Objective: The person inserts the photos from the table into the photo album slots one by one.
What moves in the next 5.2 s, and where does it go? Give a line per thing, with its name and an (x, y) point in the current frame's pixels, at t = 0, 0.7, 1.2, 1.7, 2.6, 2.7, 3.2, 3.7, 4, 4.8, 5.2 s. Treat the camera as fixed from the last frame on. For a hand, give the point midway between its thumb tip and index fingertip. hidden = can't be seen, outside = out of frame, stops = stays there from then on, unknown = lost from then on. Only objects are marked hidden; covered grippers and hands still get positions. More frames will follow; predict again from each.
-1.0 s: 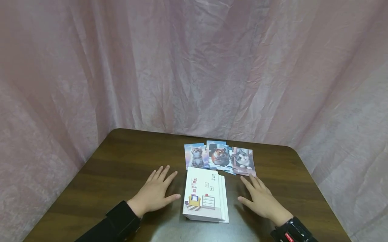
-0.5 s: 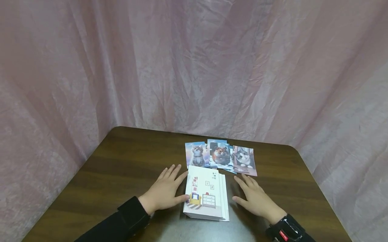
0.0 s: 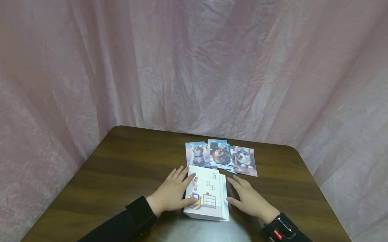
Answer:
white photo album: (206, 194) (206, 194) (206, 194) (206, 194) (206, 193) (206, 193) (206, 192) (206, 191) (206, 191) (201, 191) (196, 190)
left hand: (194, 186) (203, 194) (206, 201) (204, 201) (202, 199) (203, 199) (208, 197) (208, 193) (203, 188) (176, 183) (164, 180)
right hand: (225, 187) (219, 188) (219, 190) (219, 192) stops

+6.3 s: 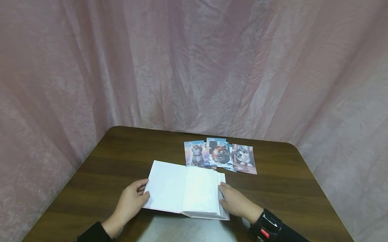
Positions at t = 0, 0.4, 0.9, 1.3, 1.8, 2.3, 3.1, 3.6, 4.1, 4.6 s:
left hand: (147, 186) (148, 190) (151, 192) (152, 195) (153, 195) (155, 195) (180, 192) (189, 195) (193, 199) (194, 200)

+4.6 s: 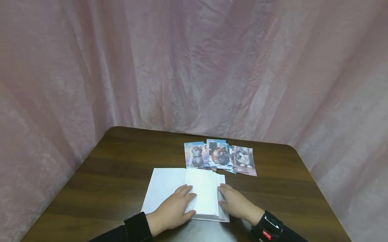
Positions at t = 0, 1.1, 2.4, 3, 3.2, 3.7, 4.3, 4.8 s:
right hand: (216, 195) (232, 162) (241, 149) (240, 151) (240, 152) (241, 153) (246, 146) (250, 143)

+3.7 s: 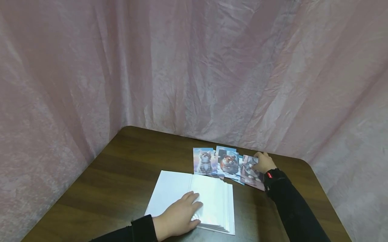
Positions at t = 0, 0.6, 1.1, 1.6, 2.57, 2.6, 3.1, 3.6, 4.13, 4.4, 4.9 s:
pink photo of gray and white cat: (253, 171) (253, 171) (256, 169) (257, 167) (248, 164) (247, 164) (240, 163) (234, 161) (228, 160) (225, 158) (214, 156)
right hand: (250, 162) (256, 155) (261, 153) (264, 151) (254, 148) (254, 148) (246, 147) (242, 147) (237, 145) (234, 144) (225, 143)

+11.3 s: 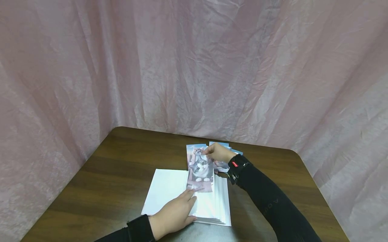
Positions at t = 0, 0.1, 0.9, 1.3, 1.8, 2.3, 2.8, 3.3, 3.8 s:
pink photo of gray and white cat: (201, 172) (201, 173) (200, 181) (200, 184) (200, 188) (200, 187) (200, 189) (200, 191) hidden
right hand: (202, 156) (202, 157) (201, 163) (201, 165) (200, 168) (197, 167) stops

